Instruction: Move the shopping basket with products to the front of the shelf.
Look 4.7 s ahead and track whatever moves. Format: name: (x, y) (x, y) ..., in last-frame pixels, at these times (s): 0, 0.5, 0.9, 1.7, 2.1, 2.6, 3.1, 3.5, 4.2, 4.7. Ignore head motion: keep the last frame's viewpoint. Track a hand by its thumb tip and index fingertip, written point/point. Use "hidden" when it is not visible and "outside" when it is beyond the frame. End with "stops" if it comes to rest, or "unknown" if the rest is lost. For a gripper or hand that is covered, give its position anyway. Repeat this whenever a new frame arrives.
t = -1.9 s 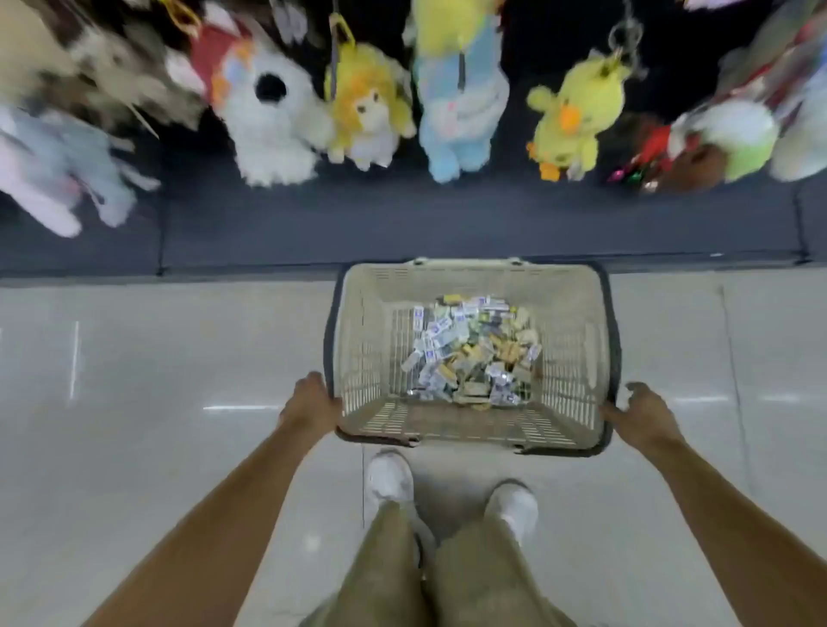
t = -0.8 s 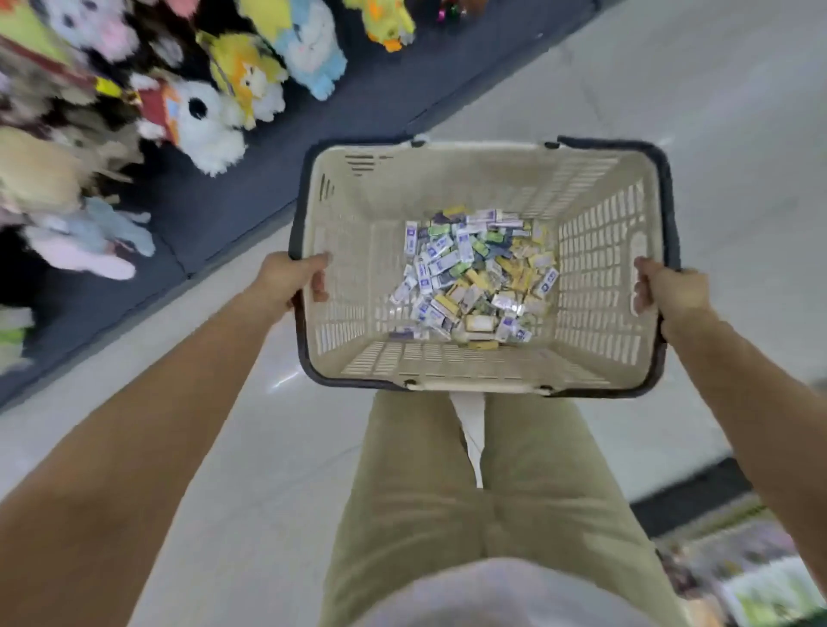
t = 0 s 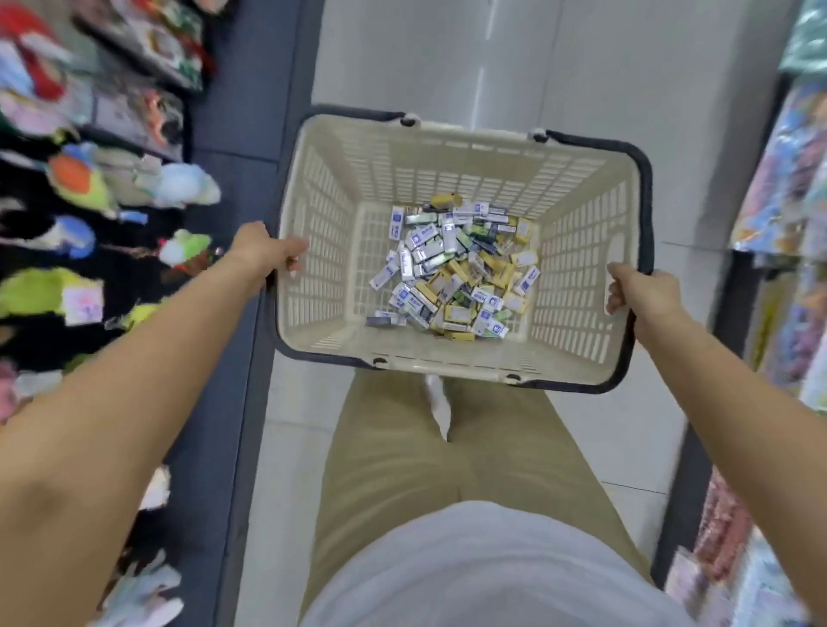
beige shopping basket: (459, 252) outside outside outside outside outside outside outside outside outside
left hand: (311, 227)/(279, 225) outside outside outside outside outside outside outside outside outside
right hand: (614, 259)/(620, 270) outside/(750, 2) outside outside outside outside outside outside outside outside

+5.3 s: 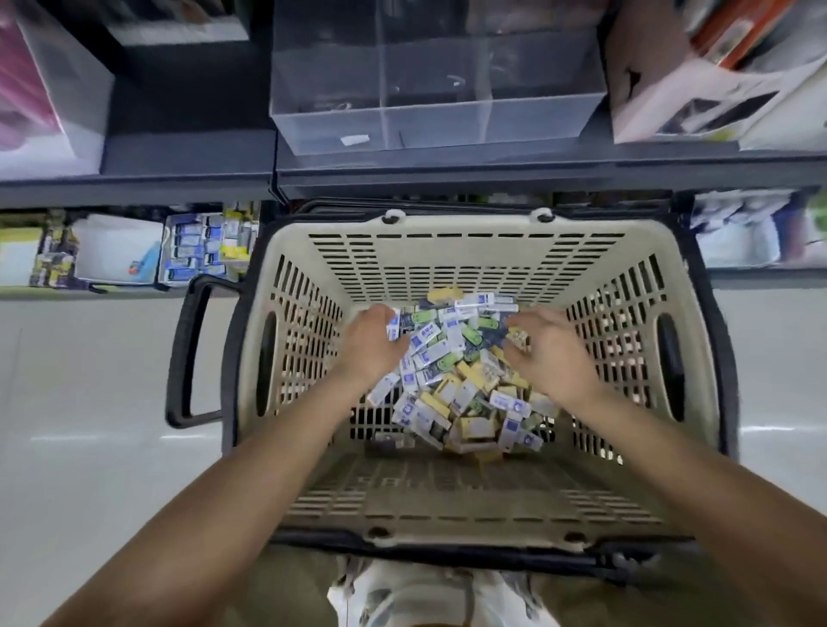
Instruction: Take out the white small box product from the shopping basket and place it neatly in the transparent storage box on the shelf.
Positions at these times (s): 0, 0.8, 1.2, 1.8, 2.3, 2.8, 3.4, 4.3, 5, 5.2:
small white and blue box: hidden hidden hidden hidden hidden hidden hidden (446, 304) (335, 204) (287, 146)
small white and blue box: hidden hidden hidden hidden (470, 303) (439, 315) (429, 288) (412, 280) (330, 185) (276, 132)
small white and blue box: hidden (446, 317) (436, 315) (435, 313) (415, 290) (418, 285) (413, 281) (396, 274) (309, 186) (253, 135)
small white and blue box: hidden (425, 322) (422, 323) (417, 308) (399, 286) hidden hidden hidden hidden hidden
left hand: (409, 335)/(392, 315) (428, 337)/(423, 314) (424, 329)/(418, 307) (440, 308)/(440, 296) (423, 288)/(419, 274) (432, 305)/(429, 295) (435, 294)/(433, 278) (420, 278)/(419, 261) (343, 189)/(334, 165) (293, 131)/(279, 107)
right hand: (506, 341)/(505, 324) (444, 330)/(450, 322) (432, 334)/(439, 317) (439, 323)/(443, 318) (480, 313)/(479, 296) (447, 323)/(443, 306) (500, 305)/(492, 292) (451, 307)/(453, 292) (351, 194)/(345, 174) (313, 136)/(296, 115)

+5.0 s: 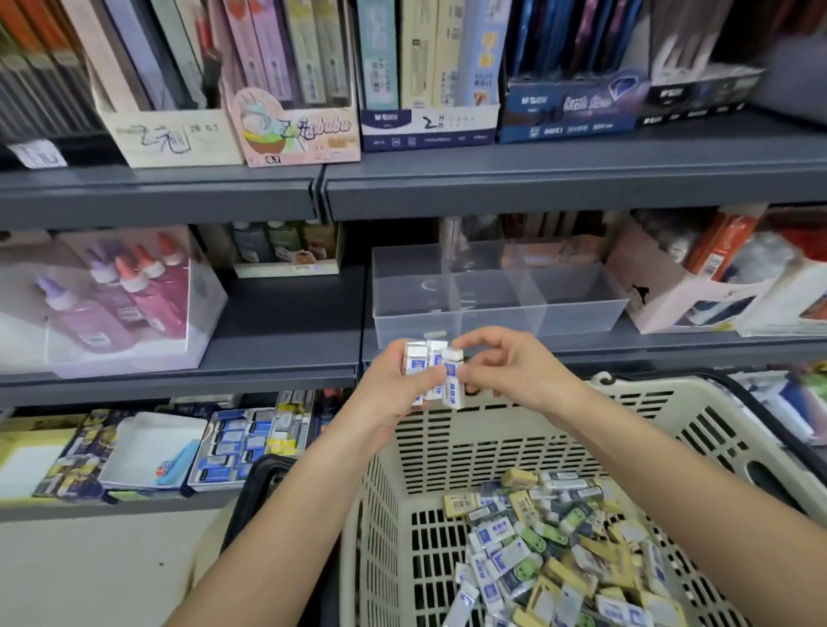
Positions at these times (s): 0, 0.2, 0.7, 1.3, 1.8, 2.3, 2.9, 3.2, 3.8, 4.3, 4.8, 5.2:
small white and blue box: (452, 379) (419, 334) (386, 330) stops
small white and blue box: (437, 366) (397, 326) (364, 316) (367, 324) (385, 309) (385, 310) (384, 312) (384, 312) (384, 312) hidden hidden hidden
small white and blue box: (416, 367) (376, 329) (345, 321) (343, 326) (330, 335) (360, 327) (380, 309) (386, 285) (384, 305) hidden hidden hidden
small white and blue box: hidden hidden hidden hidden (325, 322) (347, 310) (344, 310) (339, 315) (354, 306) (384, 280) (386, 311) (386, 304)
left hand: (444, 369)/(436, 351) (405, 325)/(397, 309) (368, 313)/(357, 305) (373, 319)/(367, 307) (333, 320)/(338, 315) (362, 304)/(358, 298) (369, 308)/(362, 304) (342, 311)/(349, 303) (349, 317)/(347, 297) (367, 309)/(357, 290) (399, 337)/(384, 301) (402, 337)/(379, 305)
right hand: (456, 372)/(449, 356) (425, 328)/(418, 313) (393, 330)/(383, 319) (372, 297)/(367, 297) (384, 296)/(381, 295) (360, 290)/(364, 302) (384, 282)/(383, 281) (395, 274)/(395, 267) (387, 281)/(380, 289) (390, 260)/(386, 260) (389, 316)/(384, 302) (391, 311)/(390, 285)

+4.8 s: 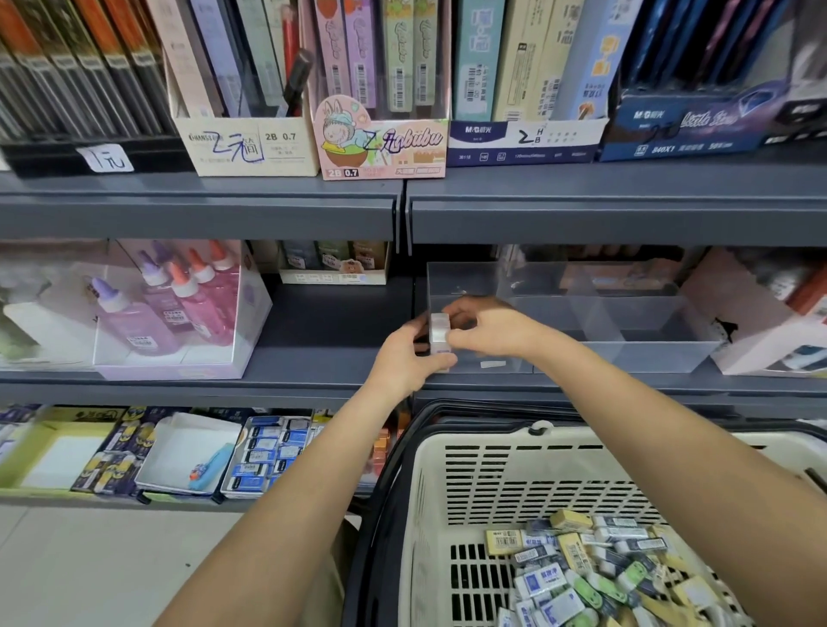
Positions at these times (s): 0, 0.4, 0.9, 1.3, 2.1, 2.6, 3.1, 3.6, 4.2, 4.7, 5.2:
small white and blue box: hidden hidden hidden hidden hidden hidden hidden hidden (525, 583) (547, 584) (526, 570)
small white and blue box: hidden hidden hidden hidden hidden outside outside (518, 565) (499, 579) (521, 586) (514, 589)
small white and blue box: hidden hidden hidden hidden (552, 603) (531, 547) (491, 548) (497, 564) hidden hidden hidden
small white and blue box: hidden hidden hidden hidden (510, 558) (514, 563) (475, 561) (490, 533) (480, 540) hidden hidden
left hand: (453, 360)/(436, 319) (458, 362)/(432, 323) (584, 494)/(581, 479) (519, 564)/(519, 557) (508, 527)/(508, 528) (537, 551)/(534, 546) (496, 551)/(489, 539) (520, 533)/(514, 542) (516, 547)/(499, 550) (546, 576)/(523, 559) (539, 561)/(532, 560)
right hand: (445, 338)/(438, 321) (449, 333)/(447, 304) (617, 549)/(607, 539) (557, 584)/(543, 554) (551, 605)/(554, 588) (549, 555)/(547, 557) outside/(531, 601) (525, 564)/(528, 558) (537, 587)/(520, 550) (549, 553)/(550, 554) (578, 618)/(565, 618)

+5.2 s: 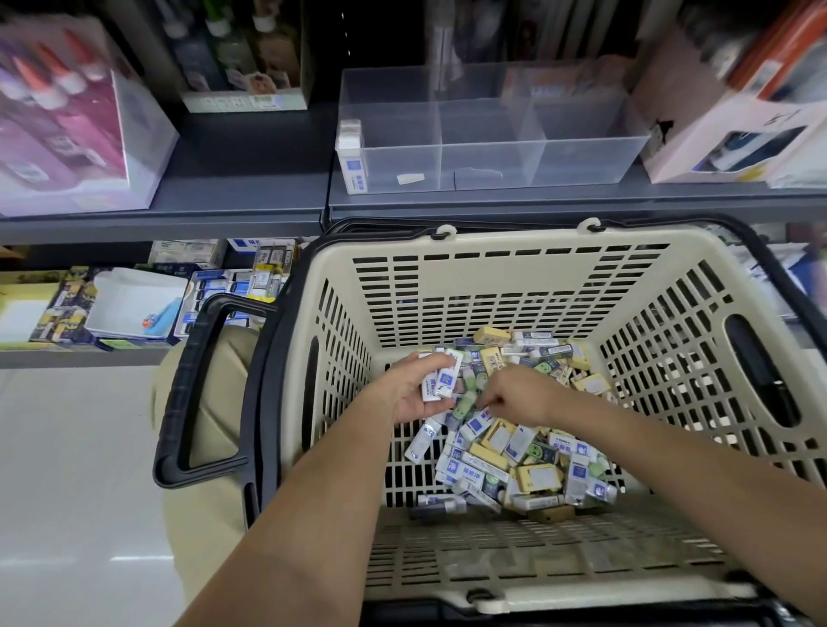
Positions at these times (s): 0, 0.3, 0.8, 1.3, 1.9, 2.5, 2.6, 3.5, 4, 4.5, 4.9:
small white and blue box: (477, 424) (478, 396) (482, 331) (398, 136) (354, 126) (352, 118) (352, 118) (352, 118) (352, 118) hidden hidden
small white and blue box: (447, 372) (454, 367) (479, 285) (335, 167) (313, 170) (309, 152) (312, 137) (358, 85) (354, 90) (358, 124) (350, 115)
small white and blue box: (432, 384) (438, 377) (445, 285) (309, 172) (289, 174) (287, 167) (297, 163) (305, 153) (310, 131) (313, 131) (318, 127)
small white and blue box: hidden hidden hidden hidden hidden hidden hidden (293, 162) (297, 145) (300, 144) (304, 136)
small white and blue box: hidden hidden hidden hidden hidden hidden hidden (278, 155) (282, 134) (285, 133) (286, 126)
left hand: (458, 364)/(454, 366) (459, 353)/(471, 366) (493, 272)/(479, 258) (327, 138)/(306, 121) (306, 142)/(288, 131) (294, 123)/(295, 116) (290, 129)/(294, 119) (307, 148)/(304, 137) (311, 126)/(309, 117) (318, 128)/(315, 117) (324, 123)/(324, 111)
right hand: (489, 405)/(480, 408) (477, 424)/(462, 417) (484, 308)/(476, 304) (412, 118)/(410, 107) (372, 117)/(354, 120) (313, 169)/(326, 168) (321, 155)/(333, 148) (365, 65)/(355, 56) (355, 62)/(344, 55) (369, 106)/(354, 113) (318, 101)/(317, 100)

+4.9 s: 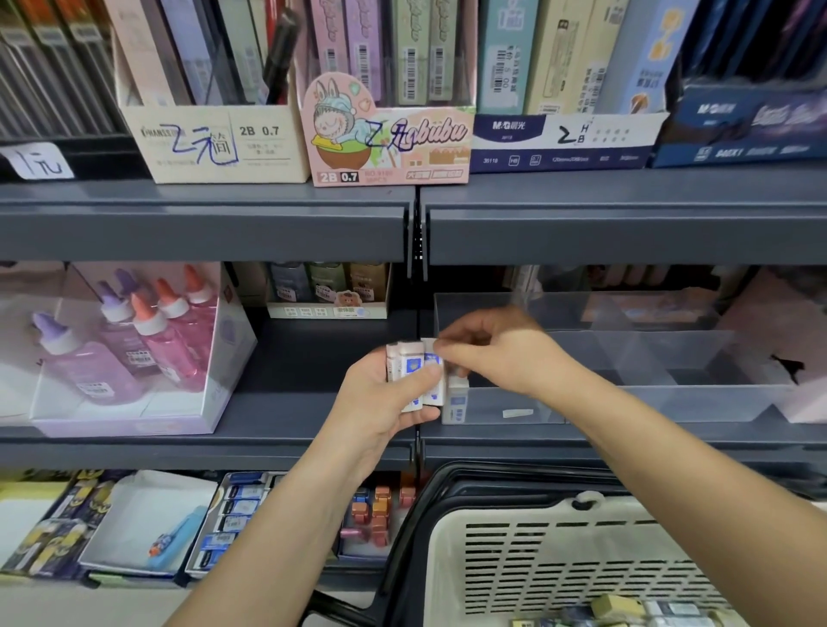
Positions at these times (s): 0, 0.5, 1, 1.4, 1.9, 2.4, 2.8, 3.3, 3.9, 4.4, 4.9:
small white and blue box: (433, 371) (489, 338) (495, 369) (482, 379) (478, 401) stops
small white and blue box: (412, 375) (409, 373) (409, 376) (409, 377) (421, 372) (448, 365) (480, 363) (479, 374) stops
small white and blue box: (394, 365) (390, 357) (396, 382) (396, 383) (400, 373) (415, 379) (404, 370) (422, 365) (481, 351) (478, 361) (478, 361)
left hand: (436, 364)/(436, 350) (418, 342)/(424, 343) (411, 343)/(428, 351) (412, 345)/(429, 352) (414, 359)/(426, 356) (422, 354)/(439, 358) (409, 354)/(424, 342) (423, 372)/(437, 358) (464, 413)/(443, 370) (451, 408)/(429, 364) outside/(580, 587)
right hand: (432, 342)/(432, 343) (498, 319)/(494, 312) (494, 351)/(500, 350) (469, 367)/(483, 355) (459, 370)/(500, 394) (461, 331)/(462, 325) (472, 362)/(471, 361) (465, 353)/(461, 347) (485, 336)/(477, 336) (502, 365)/(485, 333) outside

